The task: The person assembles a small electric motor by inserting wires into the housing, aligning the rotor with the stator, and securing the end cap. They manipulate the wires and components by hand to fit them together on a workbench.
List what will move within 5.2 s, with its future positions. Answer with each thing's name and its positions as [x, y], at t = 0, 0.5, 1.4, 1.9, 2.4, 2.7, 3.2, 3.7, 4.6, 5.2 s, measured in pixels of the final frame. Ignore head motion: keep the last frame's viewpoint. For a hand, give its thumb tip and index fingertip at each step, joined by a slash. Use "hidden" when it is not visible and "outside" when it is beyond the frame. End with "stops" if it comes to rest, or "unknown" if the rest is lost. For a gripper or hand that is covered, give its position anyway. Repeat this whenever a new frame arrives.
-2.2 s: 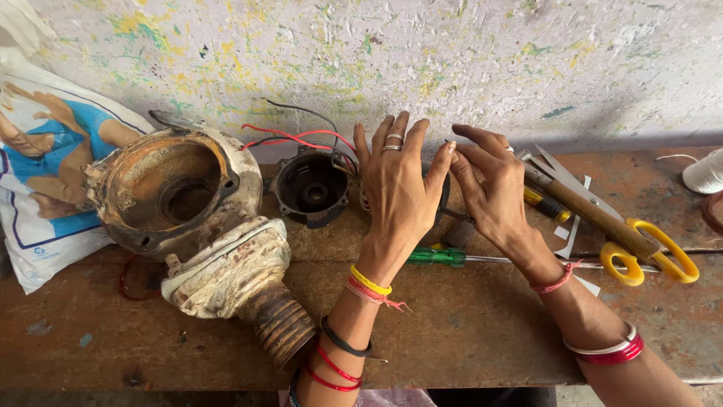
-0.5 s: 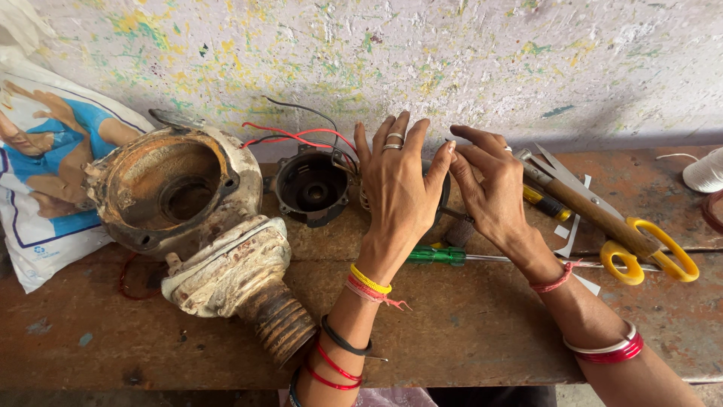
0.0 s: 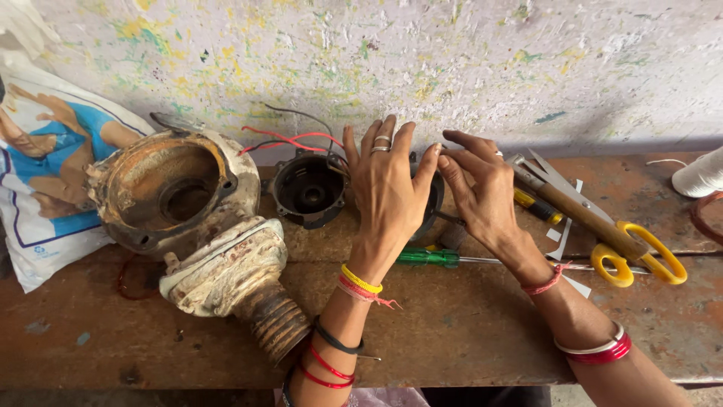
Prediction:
rusty white blower housing: [203, 220] [203, 220] [179, 218] [174, 224] stops
black motor end cap: [308, 190] [308, 190] [308, 190] [308, 190] [301, 194] [313, 183] [325, 178] stops
black motor with copper windings and wires: [427, 197] [427, 197] [427, 197] [427, 197] [396, 205] [396, 201] [407, 200] [410, 206] [443, 202] [447, 185]
left hand: [437, 145]/[409, 122] [442, 175]/[412, 138] [271, 373]/[252, 371] [275, 367]/[258, 336] [306, 208]/[259, 201] [324, 198]/[281, 188] [333, 208]/[283, 184] [333, 211]/[281, 190] [437, 242]/[407, 152] [440, 222]/[426, 159]
right hand: [439, 160]/[438, 147] [439, 163]/[437, 150] [440, 168]/[438, 157] [445, 169]/[438, 157] [387, 241]/[419, 156] [388, 240]/[416, 156] [403, 238]/[419, 151] [419, 247]/[421, 158] [471, 240]/[445, 149] [450, 234]/[453, 142]

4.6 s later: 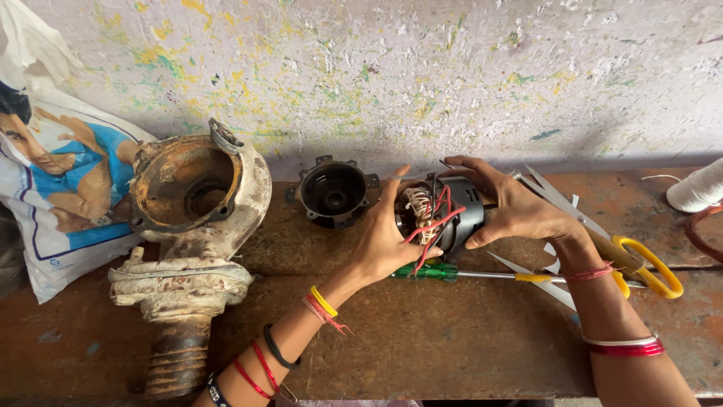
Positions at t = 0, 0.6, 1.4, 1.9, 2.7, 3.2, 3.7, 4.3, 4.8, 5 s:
black motor with copper windings and wires: [444, 213] [448, 197] [452, 193] [455, 195] [441, 201] [434, 184] [437, 181] [434, 198] stops
left hand: [441, 252]/[408, 166] [442, 232]/[427, 172] [451, 233]/[437, 159] [374, 187]/[376, 144] [428, 202]/[425, 186] [407, 182]/[405, 178] [412, 189]/[411, 178] [404, 192]/[402, 180] [385, 174]/[392, 168] [374, 166]/[380, 157]
right hand: [473, 250]/[445, 162] [454, 244]/[454, 155] [457, 243]/[451, 153] [462, 239]/[455, 156] [447, 249]/[439, 158] [435, 224]/[447, 152] [436, 225]/[449, 138] [385, 160]/[381, 150] [404, 129]/[398, 119] [402, 130]/[393, 115]

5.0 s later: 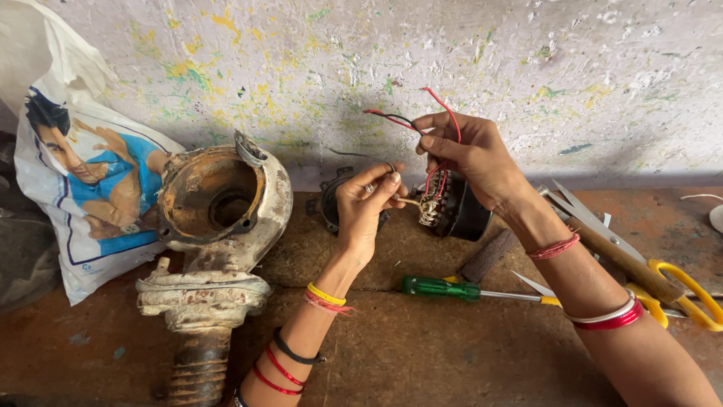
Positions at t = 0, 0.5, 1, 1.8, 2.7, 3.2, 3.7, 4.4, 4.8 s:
black motor end cap: [345, 202] [345, 202] [345, 202] [345, 202] [362, 209] [327, 173] [344, 165] [343, 162] [332, 158]
left hand: [396, 177]/[402, 168] [398, 175]/[407, 168] [394, 177]/[395, 165] [363, 180]/[366, 167] [348, 188]/[336, 185] [328, 170]/[314, 163] [310, 163]/[322, 154] [323, 168]/[332, 158] [315, 163]/[305, 145]
right hand: [426, 141]/[417, 126] [445, 142]/[416, 134] [427, 200]/[393, 151] [421, 120]/[414, 156] [413, 139]/[396, 133] [381, 165]/[377, 160] [371, 160]/[369, 147] [371, 165]/[366, 150] [370, 169]/[363, 148]

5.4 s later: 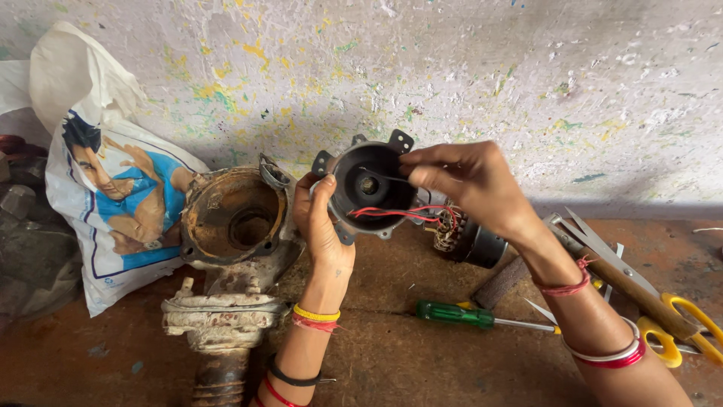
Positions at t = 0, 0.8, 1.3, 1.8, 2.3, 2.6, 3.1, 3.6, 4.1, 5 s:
black motor end cap: [372, 189] [383, 195] [381, 196] [388, 198] [387, 198] [387, 198] [386, 196] [388, 196] [394, 196] [394, 196]
black motor with copper windings and wires: [469, 236] [483, 219] [484, 220] [483, 222] [484, 224] [482, 229] [483, 222] stops
left hand: [326, 179]/[321, 171] [344, 188]/[341, 177] [340, 190]/[341, 186] [346, 191]/[346, 183] [347, 190]/[347, 183] [348, 189]/[346, 182] [343, 189]/[343, 180] [345, 190]/[345, 181] [349, 190]/[349, 184] [351, 192]/[351, 182]
right hand: [412, 184]/[403, 159] [381, 206]/[381, 182] [387, 193]/[382, 181] [384, 199]/[381, 193] [394, 190]/[386, 178] [400, 191]/[398, 180] [382, 204]/[373, 189] [384, 201]/[385, 193] [380, 205]/[377, 197] [381, 208]/[376, 192]

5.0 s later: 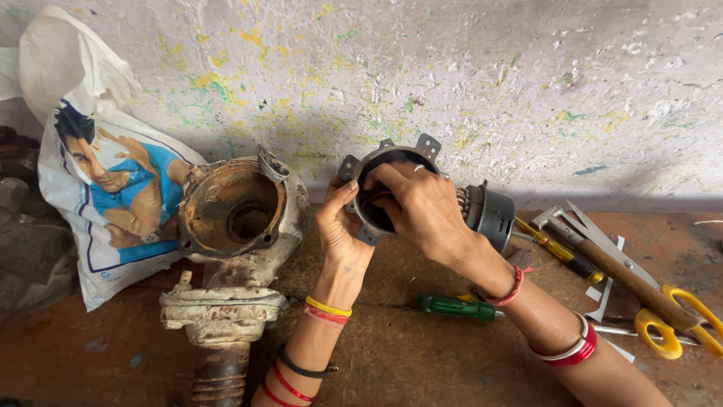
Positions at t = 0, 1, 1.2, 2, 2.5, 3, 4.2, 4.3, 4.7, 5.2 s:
black motor with copper windings and wires: [483, 216] [487, 215] [486, 215] [486, 215] [487, 214] [485, 214] [486, 214] [487, 214] [473, 229] [473, 230]
left hand: [350, 185]/[349, 175] [350, 184]/[349, 181] [349, 183]/[349, 179] [347, 183]/[350, 177] [346, 183]/[349, 177] [350, 184]/[350, 178] [355, 182]/[351, 176] [356, 181]/[352, 174] [368, 183]/[357, 174] [375, 185]/[359, 180]
right hand: [380, 202]/[375, 185] [386, 199]/[381, 190] [377, 197]/[382, 192] [373, 198]/[388, 192] [376, 201]/[386, 191] [376, 199]/[390, 196] [377, 206]/[375, 174] [383, 201]/[378, 176] [402, 185]/[395, 177] [425, 189]/[409, 173]

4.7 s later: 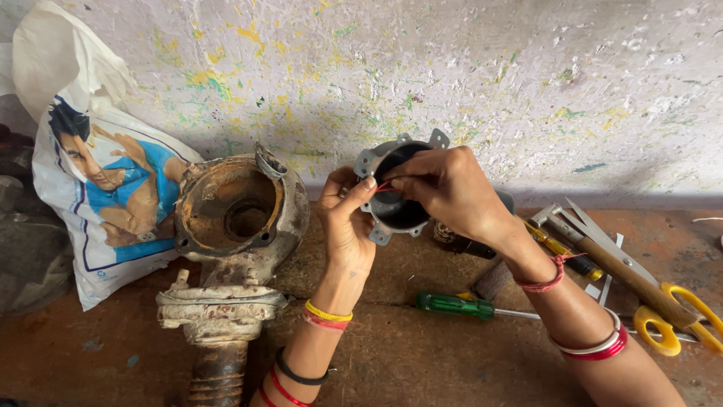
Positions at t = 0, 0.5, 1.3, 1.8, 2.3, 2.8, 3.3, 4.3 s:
black motor end cap: [403, 185] [402, 186] [386, 191] [383, 192] [382, 211] [385, 218] [388, 223] [408, 204]
black motor with copper windings and wires: [472, 228] [472, 229] [471, 233] [470, 232] [483, 219] [485, 211] [485, 211] [467, 231]
left hand: [368, 182]/[357, 173] [374, 184]/[359, 179] [375, 193]/[355, 188] [378, 198]/[334, 186] [374, 203]/[326, 176] [320, 194]/[309, 179] [358, 201]/[319, 160] [433, 245]/[396, 168]
right hand: [401, 185]/[395, 176] [425, 188]/[408, 173] [412, 187]/[408, 183] [405, 189]/[392, 183] [393, 191]/[387, 195] [383, 233]/[369, 179] [392, 235]/[366, 187] [434, 207]/[420, 191]

